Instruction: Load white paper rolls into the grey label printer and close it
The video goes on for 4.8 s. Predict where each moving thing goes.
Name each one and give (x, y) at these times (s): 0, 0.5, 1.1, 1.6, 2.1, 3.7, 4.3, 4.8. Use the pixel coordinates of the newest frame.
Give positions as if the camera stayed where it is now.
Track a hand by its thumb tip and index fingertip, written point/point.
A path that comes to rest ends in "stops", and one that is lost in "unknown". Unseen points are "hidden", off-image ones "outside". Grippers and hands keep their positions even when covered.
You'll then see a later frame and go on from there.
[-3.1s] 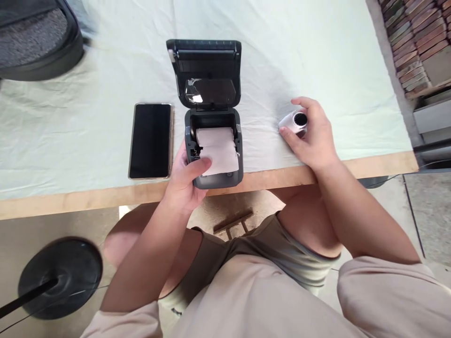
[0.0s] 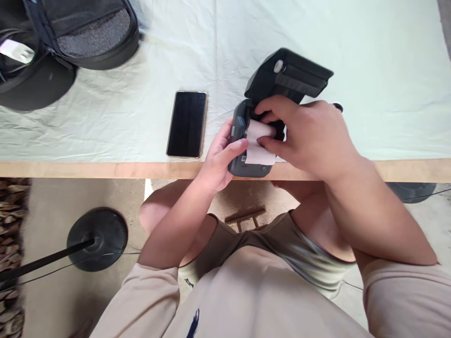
grey label printer: (258, 130) (243, 115) (242, 112) (245, 113) (247, 118) (248, 131) (243, 132) (246, 133)
white paper roll with narrow core: (261, 134) (306, 107) (285, 123) stops
white paper roll with wide black core: (338, 108) (338, 108) (338, 108) (354, 89) hidden (243, 153) stops
left hand: (251, 132)/(246, 121) (224, 116)/(232, 122) (221, 115)/(238, 121) (226, 115)/(235, 122) (237, 123)/(241, 120) (240, 131)/(234, 122) (241, 130)/(232, 131) (238, 132)/(236, 125)
right hand: (266, 142)/(253, 116) (282, 123)/(288, 106) (306, 121)/(329, 87) (338, 95)/(345, 76) unknown

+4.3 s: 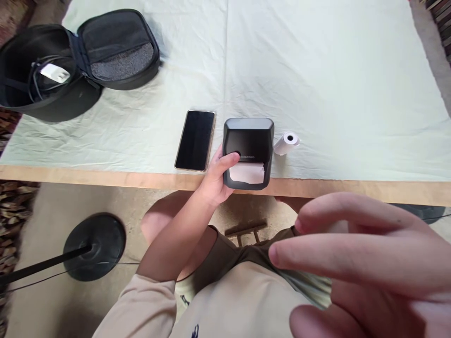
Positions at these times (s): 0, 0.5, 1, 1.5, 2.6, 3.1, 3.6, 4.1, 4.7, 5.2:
grey label printer: (248, 151) (251, 151) (251, 153) (249, 152) (251, 137) (253, 135) (252, 137) (253, 139) (253, 144) (254, 144)
white paper roll with narrow core: (286, 143) (286, 143) (286, 143) (286, 143) (286, 143) (286, 143) (288, 140) (318, 116) (264, 136) (262, 141)
white paper roll with wide black core: (247, 173) (251, 173) (252, 175) (249, 171) (406, 83) (325, 125) stops
left hand: (247, 150)/(238, 148) (244, 151)/(242, 143) (244, 147)/(246, 138) (230, 138)/(234, 149) (234, 136)/(242, 142) (237, 133)/(243, 141) (232, 135)/(243, 141) (237, 137)/(243, 143) (244, 144)/(246, 137) (247, 146)/(246, 140)
right hand: (270, 281)/(294, 202) (280, 150)/(263, 120) (260, 149)/(248, 131) (259, 161)/(251, 129) (405, 98)/(407, 47) (326, 133)/(348, 102) (279, 149)/(274, 128) (298, 127)/(315, 99) (273, 144)/(259, 136) (270, 147)/(262, 145)

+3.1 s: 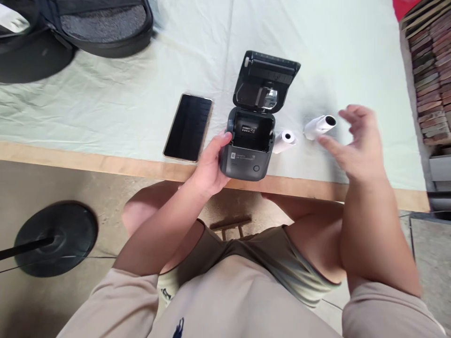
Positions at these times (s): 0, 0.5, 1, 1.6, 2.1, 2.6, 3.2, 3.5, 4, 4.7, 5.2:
grey label printer: (253, 129) (252, 130) (253, 133) (253, 138) (254, 138) (251, 137) (249, 141) (252, 148) (252, 147) (255, 134) (257, 137)
white paper roll with narrow core: (284, 141) (285, 139) (323, 116) (265, 130) (263, 135) (253, 146) (249, 152) (247, 172) (250, 170) (253, 141) (264, 148)
left hand: (237, 124)/(241, 133) (231, 125)/(242, 134) (237, 128)/(241, 136) (245, 136)/(245, 130) (247, 139)/(245, 133) (237, 132)/(238, 134) (246, 149)/(239, 138) (236, 133)/(243, 130) (228, 126)/(237, 141) (233, 135)/(241, 137) (247, 142)/(247, 137)
right hand: (319, 137)/(342, 109) (274, 147)/(272, 126) (299, 125)/(318, 100) (272, 140)/(260, 130) (268, 143)/(261, 140) (252, 154)/(249, 160) (276, 148)/(273, 159) (257, 149)/(262, 115) unknown

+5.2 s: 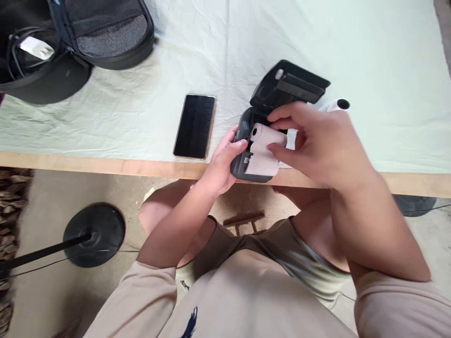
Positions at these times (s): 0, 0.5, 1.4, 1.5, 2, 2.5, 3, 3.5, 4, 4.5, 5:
grey label printer: (261, 130) (259, 126) (258, 124) (258, 125) (258, 130) (256, 125) (259, 127) (257, 141) (254, 141) (255, 140) (261, 134)
white paper roll with narrow core: (268, 140) (305, 123) (294, 136) stops
white paper roll with wide black core: (337, 106) (337, 106) (351, 97) (347, 101) (278, 122) (258, 135) (256, 141) (254, 165) (253, 164) (254, 162) (259, 140)
left hand: (250, 136)/(251, 131) (239, 127)/(245, 132) (238, 119)/(247, 127) (239, 120)/(246, 127) (244, 131)/(246, 130) (242, 129)/(245, 130) (257, 150)/(248, 130) (253, 145)/(247, 127) (228, 124)/(248, 129) (227, 122)/(244, 126) (225, 110)/(255, 130)
right hand: (272, 149)/(262, 125) (288, 139)/(292, 121) (344, 101)/(339, 81) (350, 98)/(323, 96) (276, 136)/(278, 109) (261, 134)/(257, 140) (292, 122)/(314, 61) (265, 143)/(255, 115) (265, 144)/(251, 120) (267, 156)/(256, 116) (285, 119)/(291, 104)

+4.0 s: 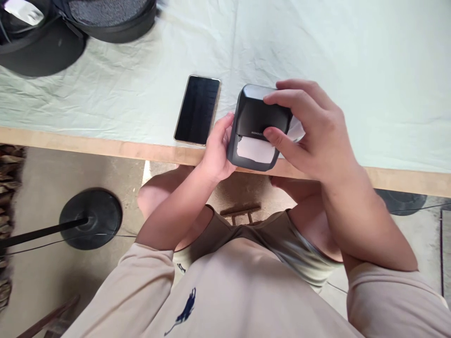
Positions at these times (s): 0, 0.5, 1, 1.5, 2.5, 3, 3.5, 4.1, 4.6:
grey label printer: (258, 127) (259, 126) (266, 118) (270, 119) (263, 111) (262, 112) (263, 111) stops
white paper roll with narrow core: (297, 129) (297, 129) (297, 129) (297, 129) (297, 129) (300, 116) (338, 85) (261, 120) (259, 120)
white paper roll with wide black core: (255, 150) (256, 148) (264, 123) (268, 130) (342, 91) stops
left hand: (231, 107)/(252, 114) (230, 105)/(248, 110) (231, 89)/(260, 115) (258, 115)/(260, 122) (244, 102)/(252, 117) (239, 100)/(252, 114) (246, 105)/(254, 117) (250, 105)/(253, 116) (258, 125)/(251, 116)
right hand: (269, 129)/(257, 103) (270, 143)/(262, 99) (295, 99)/(301, 85) (273, 134)/(263, 117) (331, 111)/(364, 82) (290, 128)/(290, 107) (310, 117)/(354, 63) (266, 128)/(259, 131) (348, 69)/(321, 56)

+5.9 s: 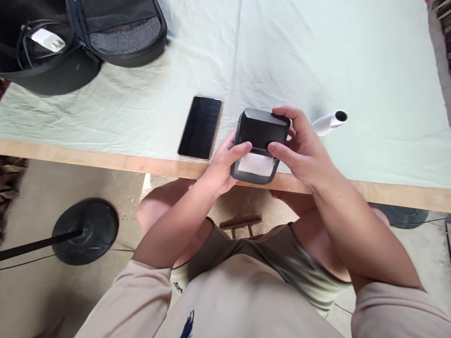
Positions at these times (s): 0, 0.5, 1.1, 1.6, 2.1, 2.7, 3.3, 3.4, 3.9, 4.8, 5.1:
grey label printer: (259, 145) (262, 144) (264, 133) (267, 134) (263, 128) (264, 129) (264, 129) (265, 130) (269, 133) (264, 142) (264, 147)
white paper roll with narrow core: (256, 163) (260, 162) (262, 141) (273, 144) (303, 133) (300, 133) (300, 133) (300, 133) (300, 133) (300, 133) hidden
white paper roll with wide black core: (329, 122) (329, 122) (329, 122) (329, 122) (329, 122) (333, 118) (353, 116) (351, 114) (288, 131) (266, 158) (262, 172)
left hand: (258, 137)/(257, 133) (240, 128)/(247, 137) (238, 122)/(252, 134) (261, 142)/(256, 135) (249, 135)/(251, 138) (249, 134)/(252, 134) (248, 134)/(248, 138) (252, 134)/(253, 135) (265, 139)/(259, 133) (263, 155)/(253, 136) (255, 145)/(258, 132)
right hand: (266, 148)/(269, 115) (272, 145)/(271, 112) (309, 110)/(318, 111) (279, 152)/(274, 127) (284, 143)/(290, 131) (312, 131)/(327, 105) (331, 116)/(332, 100) (325, 120)/(334, 91) (277, 147)/(267, 130) (321, 103)/(313, 85) (267, 158)/(264, 123)

